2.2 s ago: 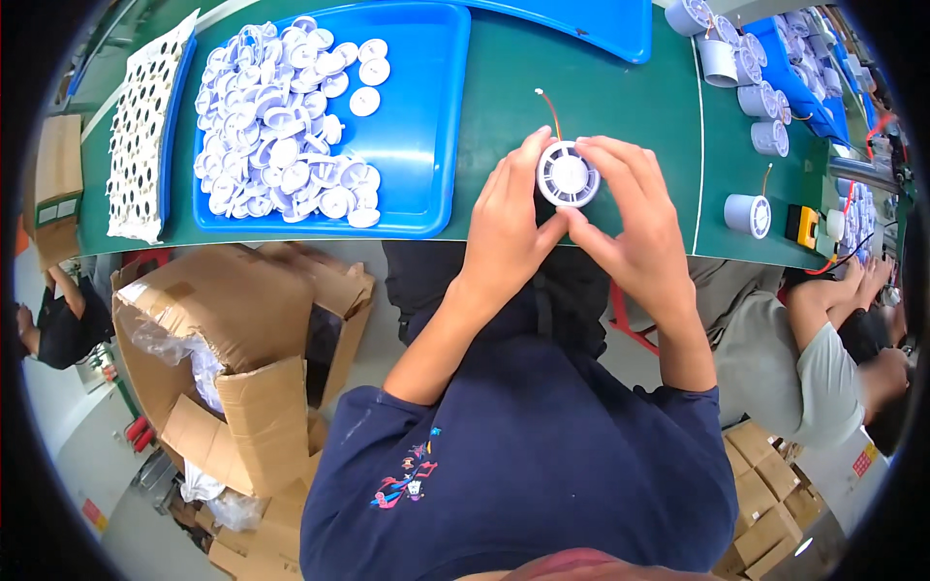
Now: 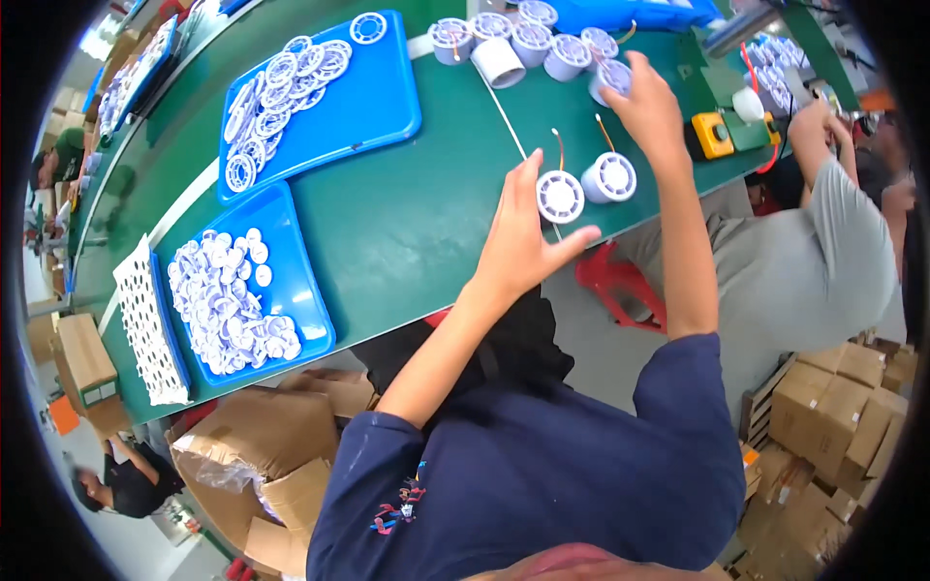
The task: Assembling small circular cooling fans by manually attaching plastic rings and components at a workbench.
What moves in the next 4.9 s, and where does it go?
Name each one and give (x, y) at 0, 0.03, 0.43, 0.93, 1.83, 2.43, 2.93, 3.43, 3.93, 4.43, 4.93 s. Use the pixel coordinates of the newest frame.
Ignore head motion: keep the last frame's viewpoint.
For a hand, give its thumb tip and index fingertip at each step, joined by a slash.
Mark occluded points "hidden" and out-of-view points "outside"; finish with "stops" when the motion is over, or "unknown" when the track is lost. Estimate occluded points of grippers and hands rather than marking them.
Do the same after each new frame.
white cylindrical fan housing with wire: (612, 81) (618, 82) (375, 242) (358, 269) (371, 239) (384, 257) (387, 254) (388, 250) (405, 255) (415, 249) (419, 250)
white spoked plastic ring: (368, 28) (368, 28) hidden hidden hidden hidden hidden hidden (347, 48) (339, 100) (301, 145)
small white round plastic cap: (263, 275) (263, 275) (263, 275) (263, 275) (253, 263) (378, 265) (377, 254) (382, 252) (396, 257) (402, 255) (405, 256)
left hand: (579, 227)/(530, 156) (576, 236)/(520, 159) (434, 252)/(367, 215) (408, 271)/(349, 230) (426, 268)/(390, 226) (417, 268)/(376, 229) (420, 262)/(376, 228) (421, 262)/(374, 230) (432, 271)/(380, 237) (432, 267)/(382, 238) (435, 267)/(384, 247)
right hand: (599, 87)/(624, 56) (605, 86)/(630, 55) (387, 238)/(412, 203) (371, 233)/(375, 228) (281, 265)/(269, 256) (406, 254)/(385, 245) (404, 257)/(391, 236) (366, 114)/(359, 100) (390, 36)/(391, 22) (388, 87)/(389, 70) (358, 112)/(363, 77)

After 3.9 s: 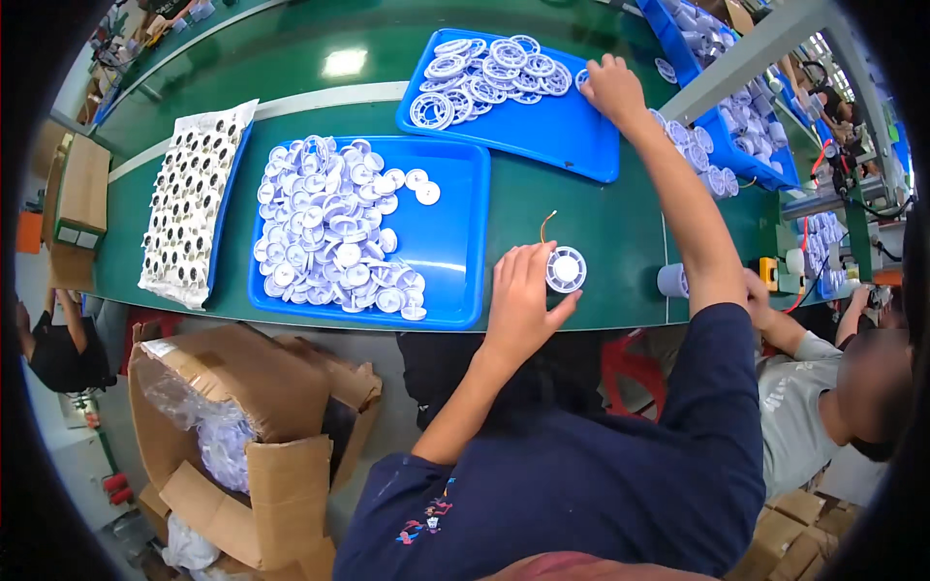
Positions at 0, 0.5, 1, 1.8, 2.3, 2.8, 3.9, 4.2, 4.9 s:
white cylindrical fan housing with wire: (565, 269) (574, 268) (568, 270) (571, 272) (570, 274) (563, 266) (685, 275) stops
white cylindrical fan housing with wire: (712, 180) (712, 180) (712, 180) (712, 180) (712, 180) (712, 180) (706, 179) (717, 189) (546, 247)
white spoked plastic ring: (584, 80) (578, 119) (591, 138) (581, 269) (578, 271) (607, 266) hidden hidden hidden
left hand: (570, 293)/(553, 244) (572, 290)/(556, 246) (573, 290)/(551, 253) (567, 290)/(551, 254) (588, 295)/(556, 249) (591, 277)/(568, 236) (708, 290)/(726, 233) (644, 279)/(650, 217) (557, 270)/(532, 220)
right hand: (587, 86)/(593, 76) (578, 127)/(581, 114) (575, 136)/(588, 112) (557, 288)/(587, 249) (563, 292)/(579, 248) (567, 283)/(584, 239) (709, 185)/(721, 167) (710, 188)/(728, 178) (566, 255)/(567, 243)

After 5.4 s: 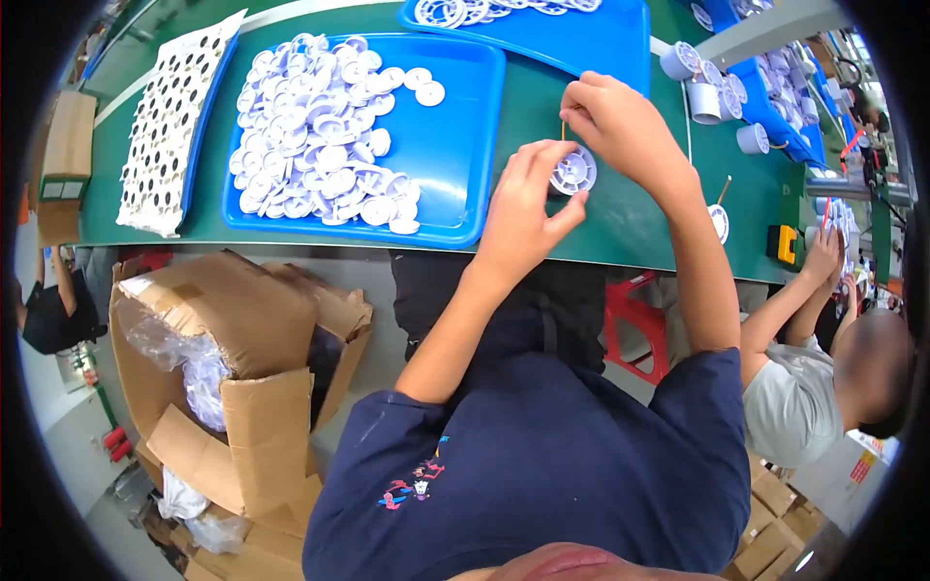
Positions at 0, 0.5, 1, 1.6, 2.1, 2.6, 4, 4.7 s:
white cylindrical fan housing with wire: (573, 170) (575, 184) (576, 174) (576, 175) (574, 173) (572, 181) (578, 193) (579, 195)
white spoked plastic ring: hidden hidden hidden hidden hidden (586, 1) (577, 193) (577, 197)
small white round plastic cap: (429, 93) (433, 85) (590, 163) (591, 168) (582, 167) (574, 178) hidden hidden
left hand: (577, 195)/(566, 143) (589, 204)/(567, 140) (582, 201)/(572, 147) (583, 199)/(571, 146) (585, 197)/(570, 147) (582, 209)/(565, 158) (588, 216)/(559, 165) (586, 220)/(567, 165)
right hand: (563, 107)/(570, 102) (443, 96)/(442, 79) (591, 168)/(589, 148) (587, 188)/(595, 161) (583, 183)/(591, 168) (581, 19)/(587, 4) (559, 211)/(581, 164) (557, 215)/(584, 169)

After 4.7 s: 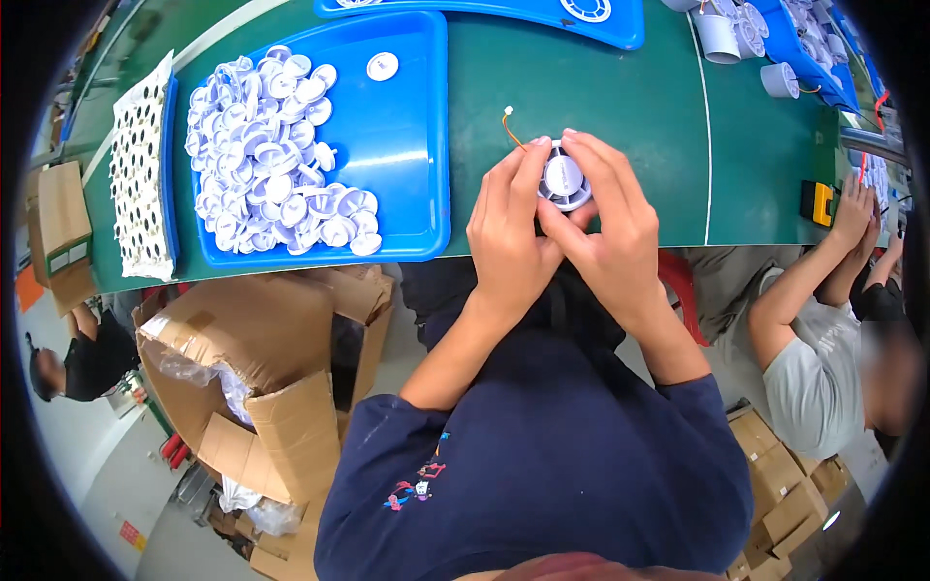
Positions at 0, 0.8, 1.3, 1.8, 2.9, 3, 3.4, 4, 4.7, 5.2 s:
white cylindrical fan housing with wire: (562, 176) (736, 186) (747, 197) stops
white cylindrical fan housing with wire: outside outside outside outside (554, 169) (555, 168) (559, 169) (557, 165) (555, 164) (549, 167)
white spoked plastic ring: (562, 176) (734, 185) hidden hidden hidden hidden hidden hidden hidden hidden
white spoked plastic ring: (586, 7) (586, 7) (586, 7) (586, 7) (586, 7) (586, 7) (586, 7) (586, 7) (586, 7) outside
small white round plastic cap: (382, 65) (382, 65) (382, 65) (382, 65) (382, 65) (382, 65) (379, 50) (562, 179) (559, 168) (550, 169)
left hand: (581, 197)/(543, 139) (731, 208)/(744, 159) (640, 228)/(635, 159) (608, 178)/(578, 104) (569, 188)/(541, 132) (571, 189)/(538, 132) (576, 197)/(541, 137) (567, 189)/(541, 131) (570, 188)/(542, 131) (568, 188)/(535, 137)
right hand: (540, 200)/(566, 141) (718, 190)/(750, 171) (714, 32)/(721, 6) (646, 21)/outside outside (496, 36)/(485, 21) (397, 57)/(396, 40) (570, 193)/(570, 163) (568, 178)/(570, 157) outside/(587, 1)

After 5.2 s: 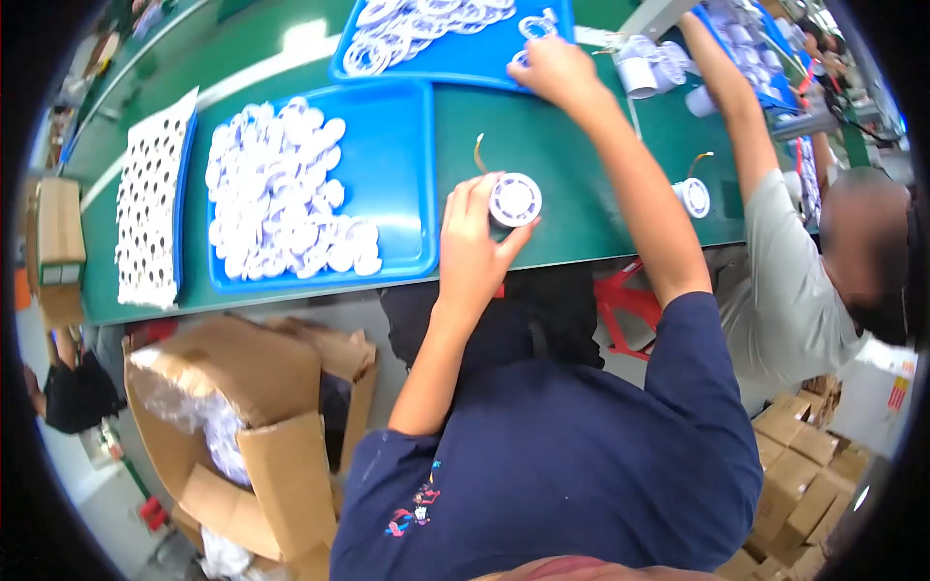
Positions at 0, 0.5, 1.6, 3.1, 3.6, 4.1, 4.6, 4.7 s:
white cylindrical fan housing with wire: (513, 200) (511, 203) (520, 202) (522, 208) (518, 208) (635, 143) (691, 160) (663, 145)
white spoked plastic ring: (520, 62) (533, 148) (520, 201) (522, 210) (516, 210) hidden hidden hidden
left hand: (530, 219)/(500, 177) (526, 224)/(496, 178) (536, 226)/(496, 180) (543, 230)/(503, 179) (537, 222)/(508, 175) (647, 161)/(628, 117) (673, 174)/(662, 112) (669, 182)/(652, 116)
right hand: (512, 68)/(536, 66) (542, 142)/(558, 142) (508, 226)/(531, 174) (514, 240)/(522, 181) (506, 235)/(520, 177) (614, 248)/(630, 219) (662, 227)/(670, 205) (677, 166)/(678, 149)

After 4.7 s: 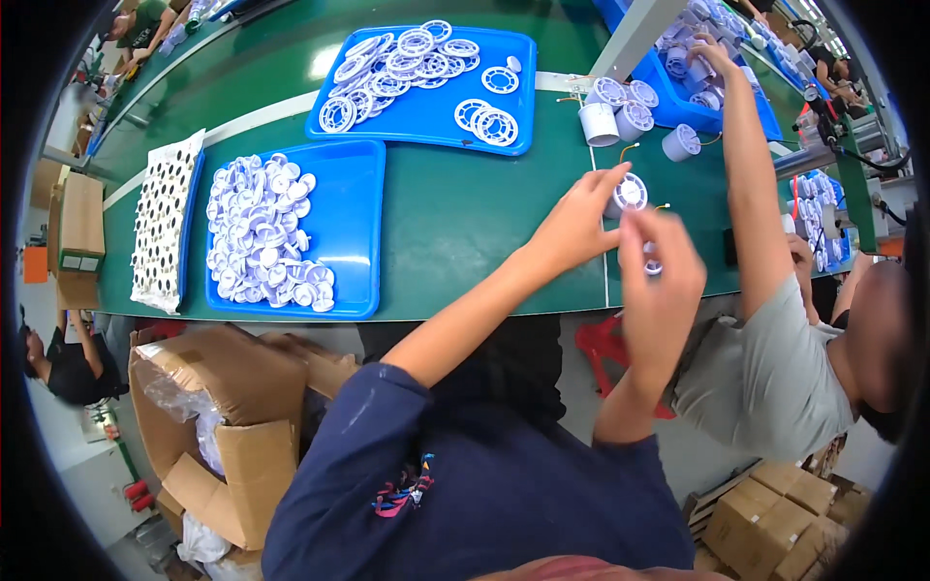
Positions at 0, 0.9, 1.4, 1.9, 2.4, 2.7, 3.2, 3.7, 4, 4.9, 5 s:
white cylindrical fan housing with wire: (599, 123) (443, 247) (453, 262) (452, 271) (463, 257) (469, 231) (475, 235) (463, 239) (456, 234) (465, 247) (461, 249)
white spoked plastic ring: (494, 126) (494, 126) (494, 126) (494, 126) (494, 126) (494, 126) (494, 126) (494, 126) (494, 126) (494, 126) (515, 208)
small white round plastic cap: (513, 64) (513, 64) (513, 64) (513, 64) (528, 60) (474, 206) (484, 228) (473, 229) (468, 233) (474, 253) (470, 251)
left hand: (632, 233)/(618, 164) (480, 272)/(447, 210) (487, 282)/(467, 226) (493, 284)/(467, 239) (497, 276)/(472, 229) (503, 246)/(478, 202) (506, 243)/(479, 199) (499, 245)/(472, 205) (501, 254)/(471, 210) (490, 274)/(470, 226) (489, 277)/(467, 228)
right hand: (620, 220)/(623, 202) (473, 265)/(468, 247) (490, 231)/(489, 233) (516, 59)/(518, 51) (527, 59)/(533, 60) (498, 217)/(493, 200) (497, 229)/(498, 218) (491, 238)/(490, 225) (507, 202)/(508, 191) (544, 236)/(543, 216) (531, 237)/(542, 208)

